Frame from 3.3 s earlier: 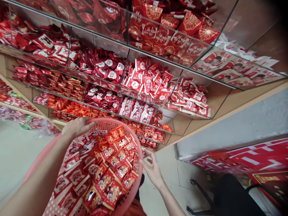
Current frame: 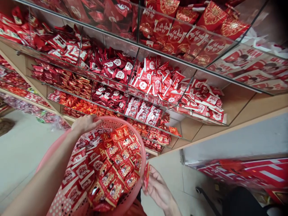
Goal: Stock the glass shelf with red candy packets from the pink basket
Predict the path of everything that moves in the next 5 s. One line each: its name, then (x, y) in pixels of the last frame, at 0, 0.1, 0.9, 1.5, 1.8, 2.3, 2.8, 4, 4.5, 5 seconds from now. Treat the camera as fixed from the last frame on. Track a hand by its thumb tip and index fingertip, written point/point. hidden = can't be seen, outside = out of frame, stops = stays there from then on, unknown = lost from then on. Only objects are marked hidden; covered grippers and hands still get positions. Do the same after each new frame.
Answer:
pink plastic basket: (94, 169) (93, 169) (94, 170) (94, 171) (94, 170) (94, 170) (93, 172) (94, 163) stops
red and gold candy packet: (147, 178) (143, 179) (146, 163) (123, 160) (105, 167) (106, 170) (103, 175) hidden hidden hidden
left hand: (103, 120)/(96, 120) (103, 120)/(97, 120) (103, 120)/(96, 121) (103, 121)/(96, 121) (102, 121)/(96, 121) (103, 120)/(96, 121) (102, 121)/(96, 121) (103, 119)/(96, 119) (97, 120)/(90, 121) unknown
right hand: (147, 176)/(145, 171) (143, 181)/(140, 172) (142, 169)/(142, 158) (121, 160)/(121, 158) (105, 164)/(106, 159) (106, 167)/(107, 161) (102, 177)/(105, 170) (167, 146)/(166, 144) (165, 138)/(167, 137) unknown

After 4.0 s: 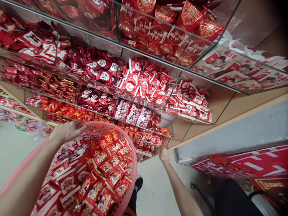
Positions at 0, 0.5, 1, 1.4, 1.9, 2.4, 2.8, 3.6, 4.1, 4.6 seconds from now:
pink plastic basket: (79, 175) (74, 176) (76, 175) (78, 175) (79, 177) (77, 183) (77, 187) (77, 188) stops
red and gold candy packet: hidden hidden hidden (162, 144) (143, 156) (113, 193) (101, 208) outside outside outside
left hand: (89, 125)/(82, 125) (83, 127)/(75, 127) unknown
right hand: (160, 147)/(158, 146) (158, 139)/(160, 139) unknown

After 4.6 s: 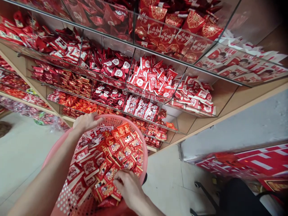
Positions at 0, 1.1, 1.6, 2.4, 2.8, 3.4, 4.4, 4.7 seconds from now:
pink plastic basket: (95, 167) (94, 156) (93, 156) (94, 161) stops
red and gold candy packet: hidden hidden hidden (155, 143) (138, 145) (122, 151) (118, 167) (119, 166)
right hand: (115, 181)/(112, 183) (162, 136)/(164, 134) (162, 136)/(164, 135) (154, 146)/(154, 144) (135, 145)/(136, 142) (125, 144)/(128, 149) (125, 160)/(123, 161) (129, 157)/(126, 153)

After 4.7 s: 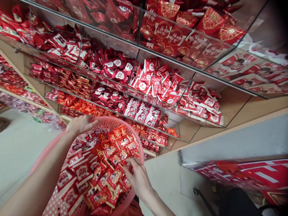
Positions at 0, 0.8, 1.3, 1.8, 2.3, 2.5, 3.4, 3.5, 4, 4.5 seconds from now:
red and gold candy packet: hidden hidden hidden hidden hidden (159, 149) (123, 163) (123, 164) (120, 160) (117, 162)
left hand: (99, 120)/(92, 120) (98, 122)/(90, 123) (94, 123)/(86, 126) (97, 121)/(89, 124) (98, 122)/(91, 123) (96, 121)/(89, 122) (98, 122)/(92, 121) stops
right hand: (126, 167)/(124, 163) (156, 137)/(161, 138) (154, 136)/(159, 136) (157, 137)/(160, 137) unknown

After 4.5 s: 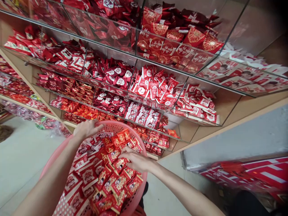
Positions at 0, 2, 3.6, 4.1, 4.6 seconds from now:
pink plastic basket: (94, 172) (91, 163) (102, 168) (102, 164) (101, 168)
left hand: (105, 124)/(97, 125) (106, 119)/(97, 118) (107, 120)/(97, 124) (107, 119)/(99, 122) (105, 121)/(96, 125)
right hand: (129, 164)/(117, 161) (144, 198)/(135, 204) unknown

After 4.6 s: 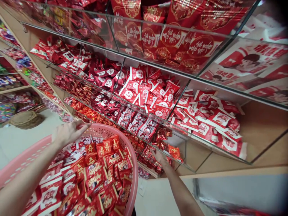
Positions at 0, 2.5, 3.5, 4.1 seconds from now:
red and gold candy packet: hidden (149, 162) (128, 162) (121, 165)
left hand: (89, 124)/(83, 127) (95, 120)/(90, 122) (96, 119)/(91, 121) (97, 120)/(92, 121)

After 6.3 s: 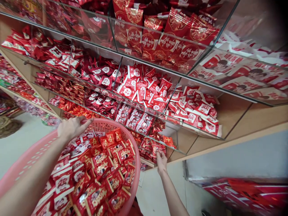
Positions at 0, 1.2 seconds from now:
pink plastic basket: (73, 173) (75, 179)

